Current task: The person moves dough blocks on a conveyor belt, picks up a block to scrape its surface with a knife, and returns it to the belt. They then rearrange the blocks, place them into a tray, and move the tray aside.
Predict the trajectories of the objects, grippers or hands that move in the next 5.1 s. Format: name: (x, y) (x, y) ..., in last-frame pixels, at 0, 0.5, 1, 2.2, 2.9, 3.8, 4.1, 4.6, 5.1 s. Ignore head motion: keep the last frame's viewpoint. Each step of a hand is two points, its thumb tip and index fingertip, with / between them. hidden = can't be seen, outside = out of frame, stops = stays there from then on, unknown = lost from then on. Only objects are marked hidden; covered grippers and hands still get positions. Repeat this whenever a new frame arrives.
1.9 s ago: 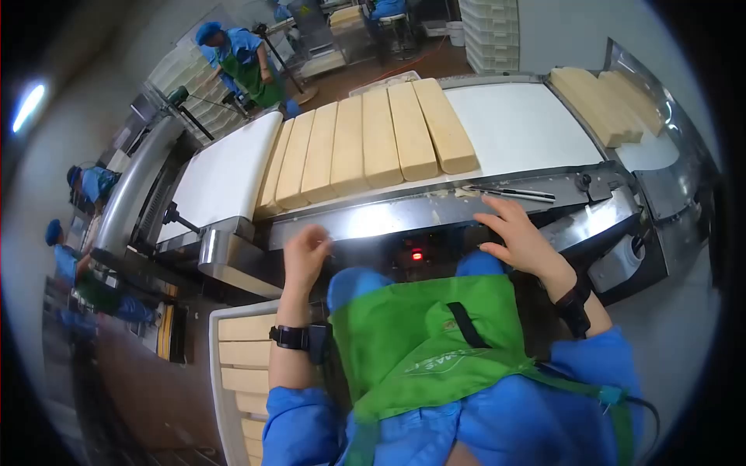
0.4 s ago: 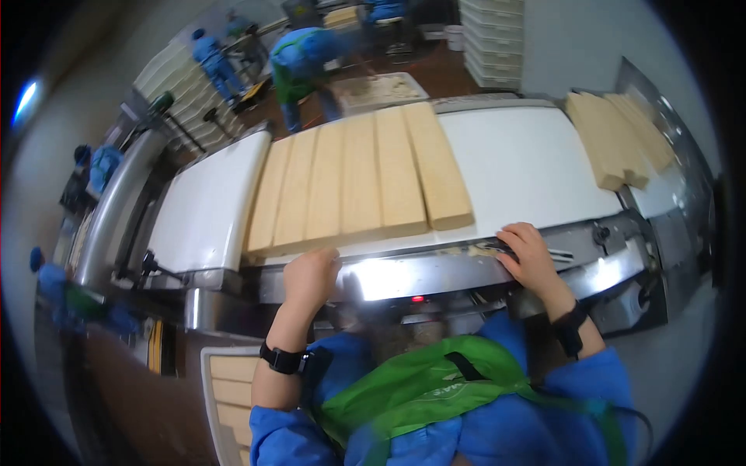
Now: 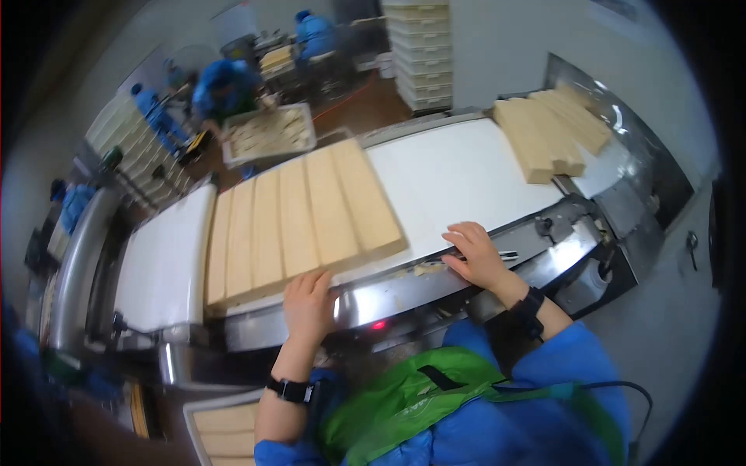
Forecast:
knife: (501, 257) (501, 257) (501, 257) (501, 257) (501, 257) (501, 257) (501, 257) (456, 252) (343, 250)
long pale dough block: (522, 142) (522, 138) (513, 154) (398, 225) (359, 200) (336, 202) stops
long pale dough block: (550, 137) (550, 137) (550, 137) (550, 137) (550, 137) (478, 164) (340, 236) (293, 270) (306, 273)
left hand: (333, 294)/(328, 275) (295, 284)/(250, 262) (312, 290)/(280, 262) (394, 226)/(374, 201) (349, 274)/(322, 228) (374, 242)/(345, 206) (301, 242)/(325, 217) (246, 274)/(287, 238) (263, 280)/(313, 248)
right hand: (447, 259)/(448, 236) (516, 176)/(527, 170) (524, 191)/(531, 181) (476, 258)/(434, 235) (368, 217)/(371, 195) (496, 182)/(495, 164) (460, 290)/(449, 249) (474, 255)/(465, 246) (369, 252)/(369, 241)

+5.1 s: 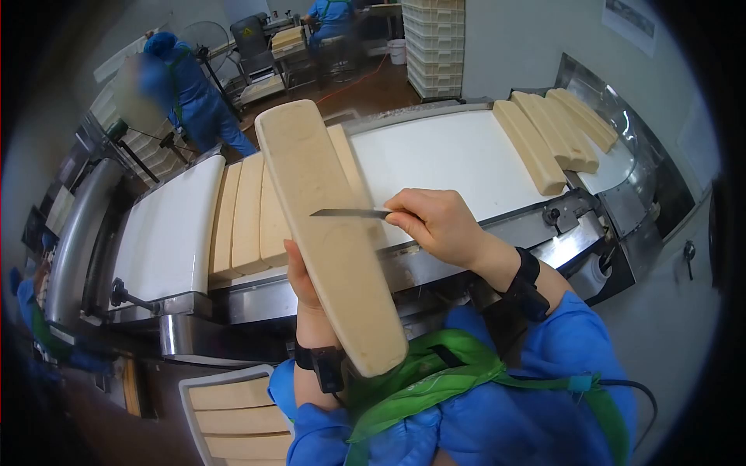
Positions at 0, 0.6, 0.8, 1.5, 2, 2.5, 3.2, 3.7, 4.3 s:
knife: (371, 213) (367, 261) (368, 228) (379, 320) (490, 241) stops
long pale dough block: (329, 236) (315, 233) (312, 233) (301, 231) (343, 221) (335, 182) (358, 164) stops
long pale dough block: (528, 147) (528, 147) (528, 147) (528, 147) (528, 147) (528, 147) (516, 132) (431, 154) (431, 154)
long pale dough block: (548, 132) (548, 132) (548, 132) (548, 132) (548, 132) (548, 132) (548, 132) (533, 126) (459, 149)
left hand: (280, 244)/(332, 215) (261, 249)/(306, 203) (255, 249)/(306, 205) (249, 252)/(294, 206) (341, 218)/(325, 201) (303, 224)/(272, 211) (349, 233)/(317, 204) (382, 241)/(351, 198) (373, 244)/(344, 199)
right hand: (394, 218)/(393, 208) (394, 263)/(394, 255) (396, 238)/(400, 232) (408, 309)/(410, 300) (420, 265)/(415, 222) (340, 176)/(336, 156) (506, 182)/(517, 159) (520, 165)/(533, 148) (554, 164)/(556, 155)

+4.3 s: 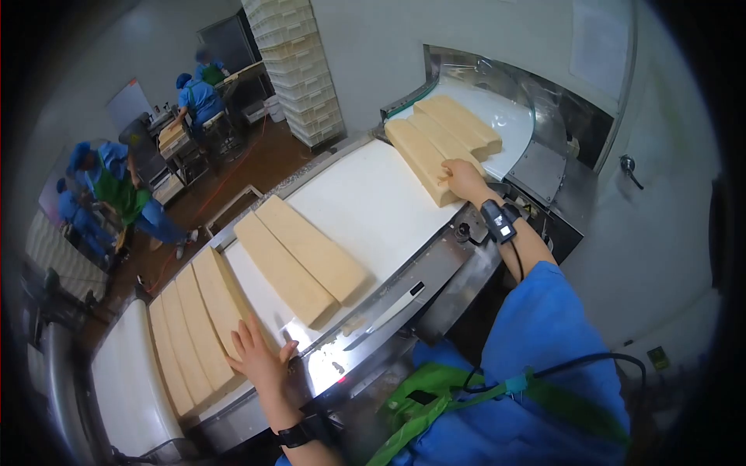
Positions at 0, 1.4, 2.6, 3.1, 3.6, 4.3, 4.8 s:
long pale dough block: (283, 269) (283, 269) (250, 295) (214, 323) stops
long pale dough block: (420, 161) (401, 169) (270, 277) stops
long pale dough block: (446, 148) (446, 148) (380, 188) (283, 258) (289, 261) stops
left hand: (293, 346)/(247, 318) (281, 351)/(239, 328) (307, 354)/(257, 319) (290, 349)/(244, 321) (299, 344)/(261, 309) (311, 324)/(288, 287) (302, 328)/(280, 292)
right hand: (444, 175)/(443, 164) (416, 207)/(421, 178) (407, 192)/(403, 183) (296, 272)/(286, 256) (295, 274)/(289, 257) (254, 227)/(251, 224) (234, 221)/(234, 219)

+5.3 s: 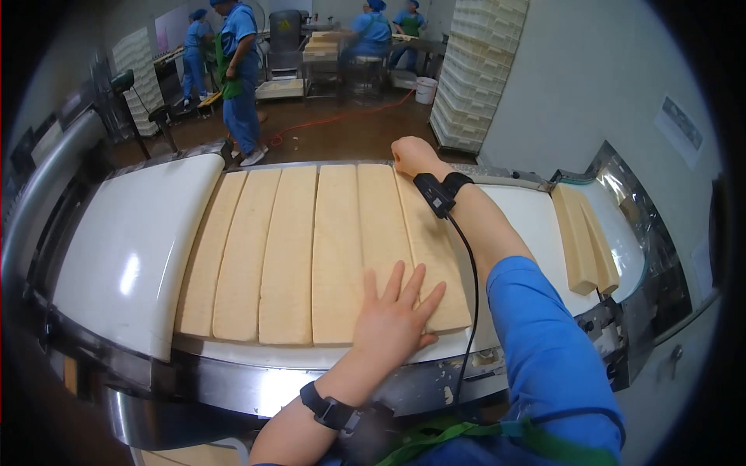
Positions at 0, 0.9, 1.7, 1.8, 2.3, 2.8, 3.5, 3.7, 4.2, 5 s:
long pale dough block: (574, 238) (574, 238) (574, 238) (574, 238) (552, 236) (501, 233) (361, 230) stops
long pale dough block: (598, 241) (598, 241) (598, 241) (598, 241) (598, 241) (598, 241) (598, 241) (594, 243) (588, 241) (427, 252)
left hand: (431, 337)/(443, 284) (414, 338)/(427, 287) (399, 341)/(411, 289) (391, 342)/(401, 287) (383, 353)/(365, 301) (315, 307)/(264, 270) (314, 312)/(264, 280) (336, 349)/(315, 288) (359, 344)/(344, 288) (329, 325)/(275, 281)
right hand: (399, 161)/(400, 158) (386, 165)/(386, 163) (400, 232)/(402, 232) (436, 366)/(430, 355) (550, 282)/(571, 257) (568, 268)/(546, 258) (480, 258)/(490, 221) (578, 259)/(595, 241) (595, 271)/(597, 252) (418, 273)/(427, 231)

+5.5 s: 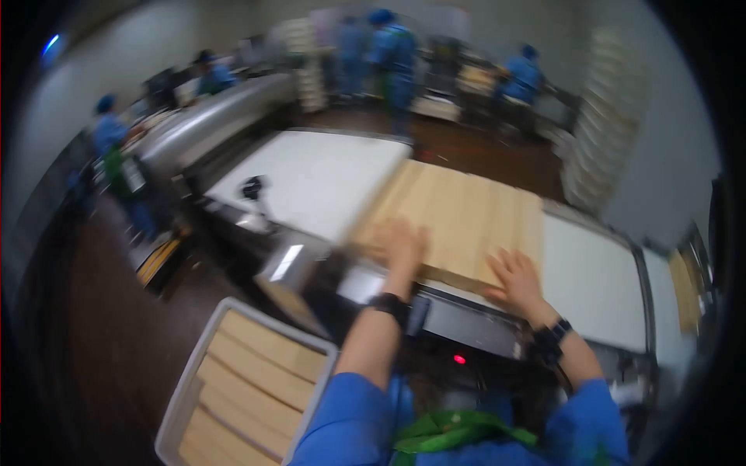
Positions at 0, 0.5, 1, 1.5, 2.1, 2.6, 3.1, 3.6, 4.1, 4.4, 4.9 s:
left hand: (421, 227)/(397, 217) (449, 292)/(434, 253) (505, 416)/(502, 414) (430, 356)/(429, 357) (436, 353)/(436, 353) (434, 346)/(440, 354) (432, 346)/(442, 353) (432, 346)/(444, 354) (431, 347)/(444, 353) (432, 348)/(444, 353) (426, 350)/(428, 354)
right hand: (488, 294)/(491, 258) (503, 316)/(517, 278) (508, 340)/(514, 319) (576, 372)/(581, 362) (581, 335)/(590, 326) (582, 335)/(590, 326) (582, 335)/(590, 325) (582, 334)/(590, 326) (582, 334)/(589, 326) (582, 334)/(590, 325) (579, 339)/(588, 333)

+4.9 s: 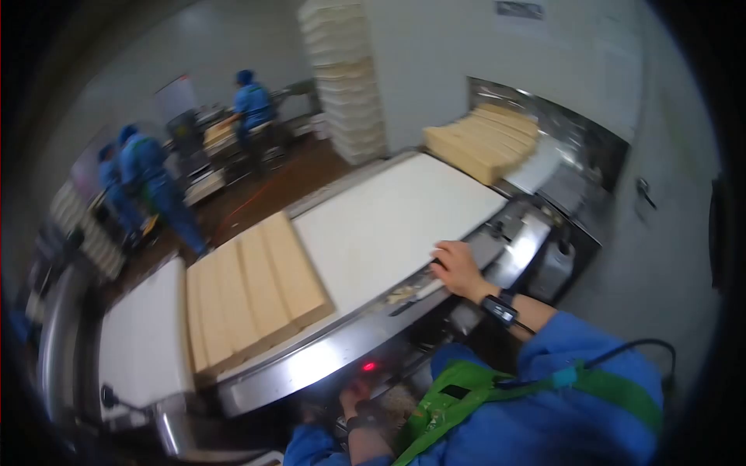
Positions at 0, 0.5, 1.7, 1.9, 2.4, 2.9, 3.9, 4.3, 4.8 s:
long dough block with brown spot: (459, 156) (459, 156) (459, 156) (456, 163) (452, 172) (325, 287) (316, 312) stops
left hand: (351, 380)/(355, 380) (391, 389)/(385, 386) (338, 325)/(300, 281) (341, 317)/(310, 279) (341, 310)/(311, 279) (283, 283)/(316, 264) (303, 333)/(328, 312) (300, 331)/(326, 312) (295, 331)/(324, 312)
right hand: (434, 267)/(436, 256) (449, 233)/(453, 215) (406, 204)/(410, 177) (471, 189)/(475, 165) (457, 194)/(461, 174) (404, 304)/(382, 268) (324, 279)/(323, 273) (329, 281)/(325, 277) (322, 276)/(316, 271)

